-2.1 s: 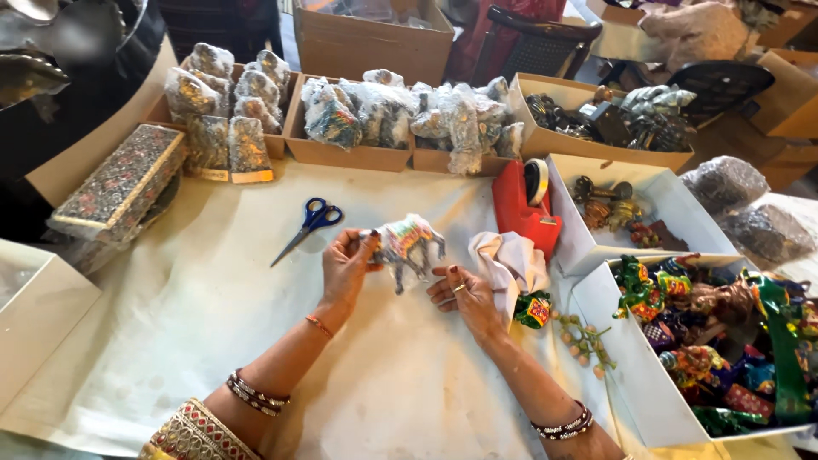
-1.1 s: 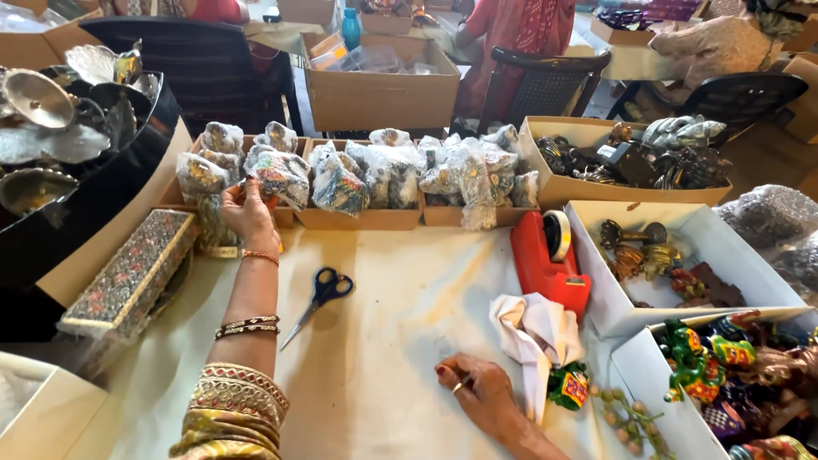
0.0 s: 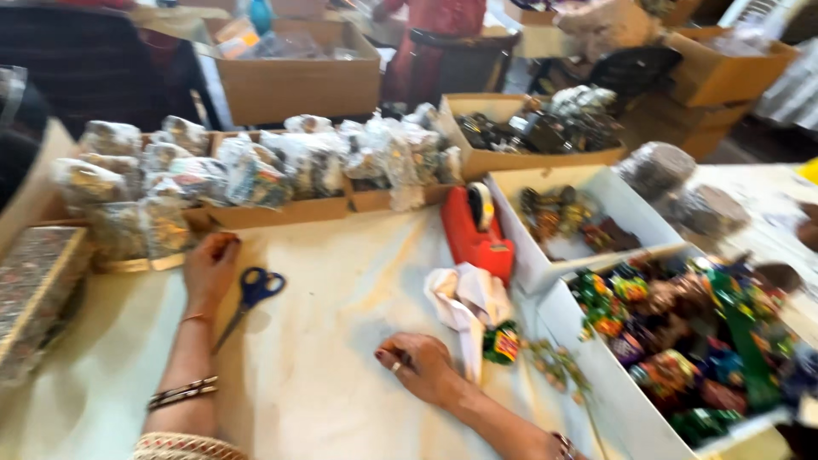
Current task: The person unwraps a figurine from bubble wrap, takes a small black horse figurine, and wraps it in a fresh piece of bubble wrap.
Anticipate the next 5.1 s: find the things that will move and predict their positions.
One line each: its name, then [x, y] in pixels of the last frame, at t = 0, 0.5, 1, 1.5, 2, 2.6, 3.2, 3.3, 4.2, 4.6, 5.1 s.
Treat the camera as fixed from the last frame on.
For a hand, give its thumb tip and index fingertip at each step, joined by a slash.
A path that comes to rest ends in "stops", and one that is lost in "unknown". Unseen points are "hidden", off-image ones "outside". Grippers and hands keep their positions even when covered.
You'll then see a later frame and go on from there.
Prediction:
small black horse figurine with red saddle: [775, 284] [775, 284] [775, 284] [775, 284] [775, 334] [639, 319] [373, 352] [373, 352] [382, 331] [386, 328] [358, 297]
white cloth: [468, 302] [468, 302] [468, 302] [468, 302] [468, 302] [468, 302] [468, 302] [476, 302] [415, 311] [433, 335] [433, 332]
left hand: [236, 242]/[234, 238] [261, 275]/[256, 272] [274, 311]/[267, 296] [280, 307]/[276, 292] [280, 310]/[275, 294] [280, 310]/[275, 293] [286, 313]/[281, 296] [285, 314]/[281, 298] [388, 355]/[370, 319] [388, 351]/[376, 319] [362, 314]/[346, 293]
right hand: [381, 356]/[385, 356] [389, 353]/[390, 349] [395, 340]/[398, 334] [522, 333]/[520, 325] [763, 338]/[788, 323] [650, 295]/[661, 273] [408, 325]/[405, 315] [427, 310]/[423, 304] [416, 335]/[405, 316] [406, 326]/[409, 294] [402, 348]/[407, 306]

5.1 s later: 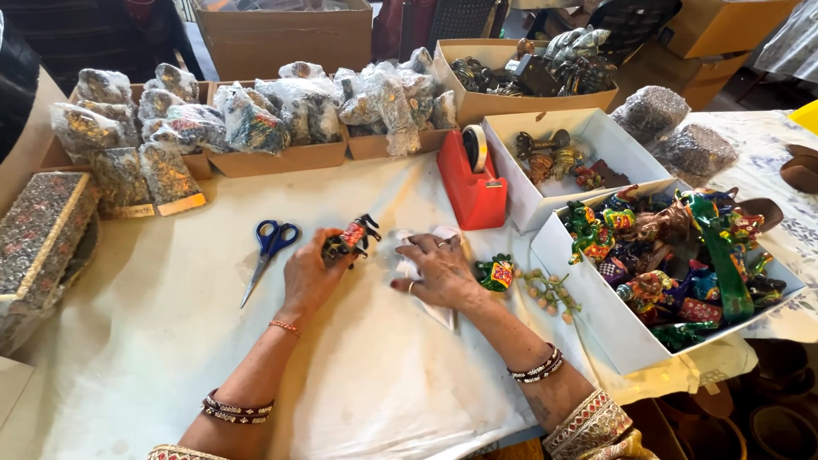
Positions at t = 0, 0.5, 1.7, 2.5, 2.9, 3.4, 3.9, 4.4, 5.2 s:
small black horse figurine with red saddle: [351, 239] [379, 278] [389, 268] [368, 253] [373, 261] [381, 271] [392, 269] [377, 272] [348, 235]
white cloth: [424, 268] [400, 278] [418, 251] [407, 269] [376, 281] [407, 243] [416, 249] [396, 267] [403, 289]
left hand: [356, 255]/[340, 235] [391, 289]/[382, 262] [391, 282]/[386, 259] [373, 264]/[364, 245] [393, 287]/[385, 268] [394, 282]/[389, 259] [395, 285]/[389, 264] [391, 284]/[384, 262] [349, 241]/[338, 232]
right hand: [395, 286]/[399, 247] [396, 275]/[391, 254] [425, 234]/[432, 230] [417, 275]/[400, 253] [383, 287]/[370, 259] [421, 253]/[416, 230] [420, 241]/[423, 236] [400, 260]/[397, 246] [411, 317]/[388, 284]

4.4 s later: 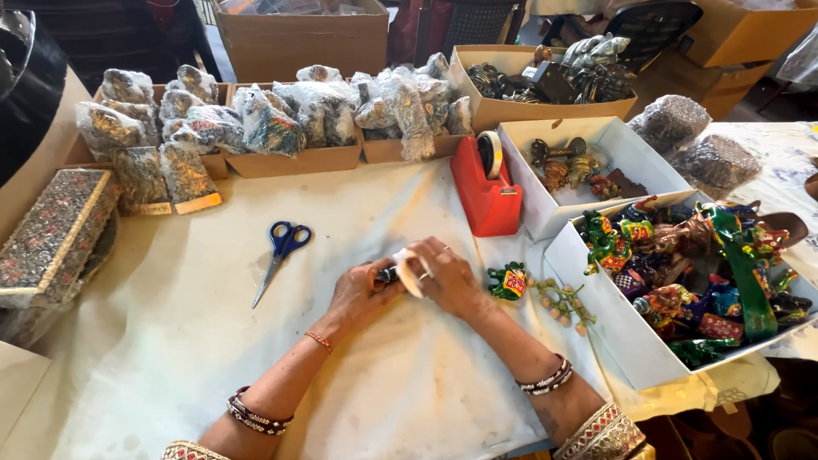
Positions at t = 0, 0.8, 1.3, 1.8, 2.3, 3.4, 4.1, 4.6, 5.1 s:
small black horse figurine with red saddle: [389, 273] [361, 236] [384, 254] [408, 272] [407, 270] [389, 272] [408, 274] [394, 274] [377, 276]
white cloth: [409, 270] [415, 292] [398, 273] [435, 247] [427, 260] [407, 267] [428, 255] [413, 262] [397, 278]
left hand: [403, 286]/[396, 264] [362, 242]/[351, 233] [404, 291]/[400, 282] [407, 288]/[403, 267] [399, 288]/[397, 285] [395, 285]/[391, 270] [405, 286]/[400, 267] [405, 284]/[395, 267] [391, 283]/[386, 260]
right hand: [413, 263]/[410, 249] [422, 320]/[400, 287] [395, 287]/[400, 260] [433, 243]/[442, 244] [423, 254]/[428, 247] [409, 270]/[412, 255] [428, 252]/[433, 244] [414, 262]/[424, 257] [397, 281]/[393, 258]

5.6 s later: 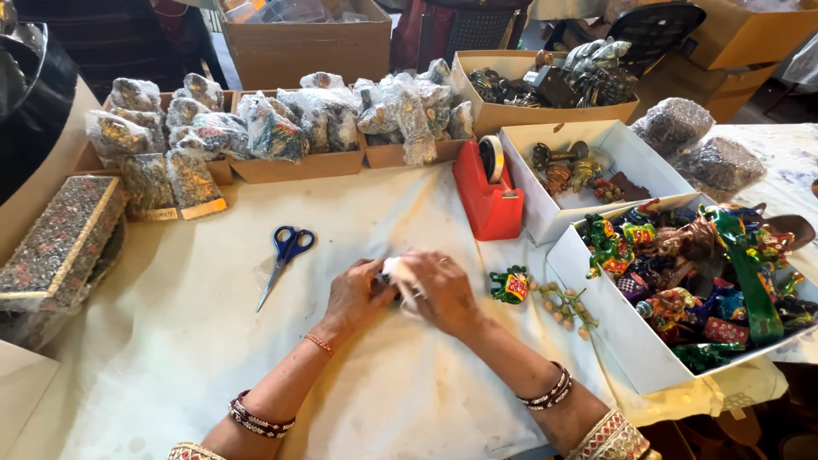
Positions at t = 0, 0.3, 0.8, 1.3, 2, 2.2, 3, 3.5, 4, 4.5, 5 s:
small black horse figurine with red saddle: [383, 280] [404, 266] [405, 274] [383, 271] [393, 276] [407, 282] [409, 282] [402, 278] [404, 264] [403, 272] [401, 273]
white cloth: [401, 277] [427, 260] [422, 264] [400, 277] [404, 265] [423, 256] [431, 252] [418, 260] [441, 248] [428, 254] [426, 270]
left hand: [397, 288]/[389, 270] [396, 282]/[390, 253] [401, 286]/[400, 266] [386, 275]/[380, 269] [398, 279]/[381, 283] [399, 280]/[384, 281] [400, 283]/[387, 275] [398, 276]/[382, 279] [389, 270]/[384, 257] [386, 286]/[389, 270] [390, 284]/[382, 264]
right hand: [403, 283]/[403, 263] [434, 262]/[435, 246] [422, 262]/[424, 249] [407, 285]/[402, 261] [411, 276]/[407, 249] [429, 266]/[436, 245] [437, 254]/[442, 239] [421, 271]/[425, 256] [447, 250]/[448, 236] [427, 260]/[435, 250] [415, 302]/[409, 242]

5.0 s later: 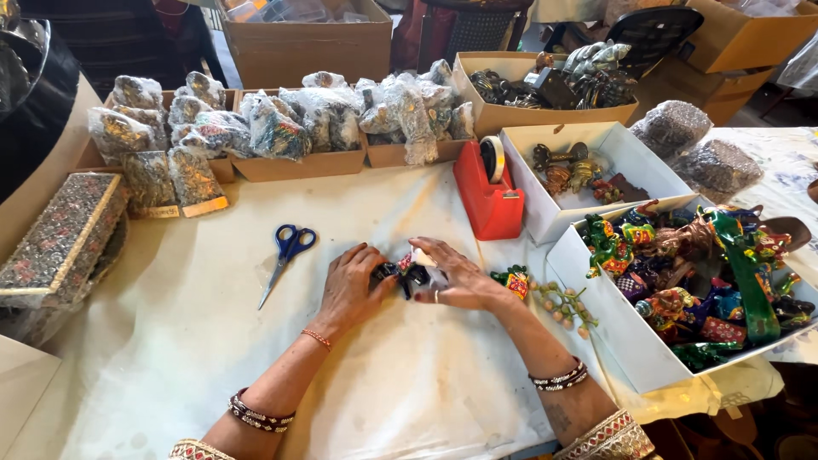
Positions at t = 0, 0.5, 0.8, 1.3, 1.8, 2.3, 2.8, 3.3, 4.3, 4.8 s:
white cloth: [428, 268] [446, 243] [411, 266] [432, 260] [439, 250] [432, 259] [410, 270] [420, 270] [425, 264] [409, 283]
right hand: [417, 300]/[411, 240] [454, 250]/[440, 226] [417, 278]/[401, 249] [431, 265]/[424, 237] [437, 250]/[439, 239] [429, 257]/[431, 249] [411, 278]/[403, 252] [420, 276]/[413, 246] [425, 261]/[423, 250] [400, 283]/[398, 255]

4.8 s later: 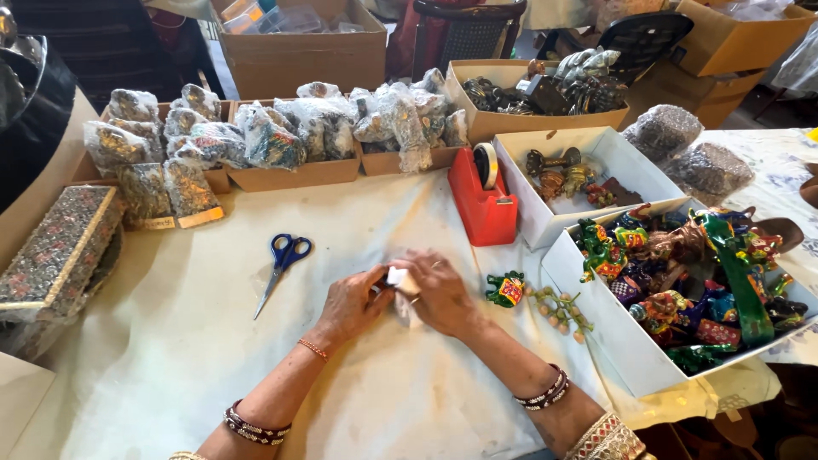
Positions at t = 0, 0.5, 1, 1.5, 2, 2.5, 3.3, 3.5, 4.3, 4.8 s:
small black horse figurine with red saddle: [383, 281] [403, 276] [402, 274] [392, 277] [391, 278] [403, 273] [394, 277] [391, 277] [400, 274] [394, 277]
white cloth: [404, 289] [434, 260] [431, 264] [412, 281] [410, 282] [430, 266] [417, 276] [412, 283] [427, 265] [413, 280]
right hand: [396, 289]/[393, 261] [433, 253]/[434, 242] [428, 258]/[425, 253] [413, 276]/[410, 252] [410, 279]/[408, 253] [429, 256]/[432, 247] [417, 274]/[415, 251] [409, 277]/[411, 258] [426, 259]/[428, 251] [419, 277]/[421, 254]

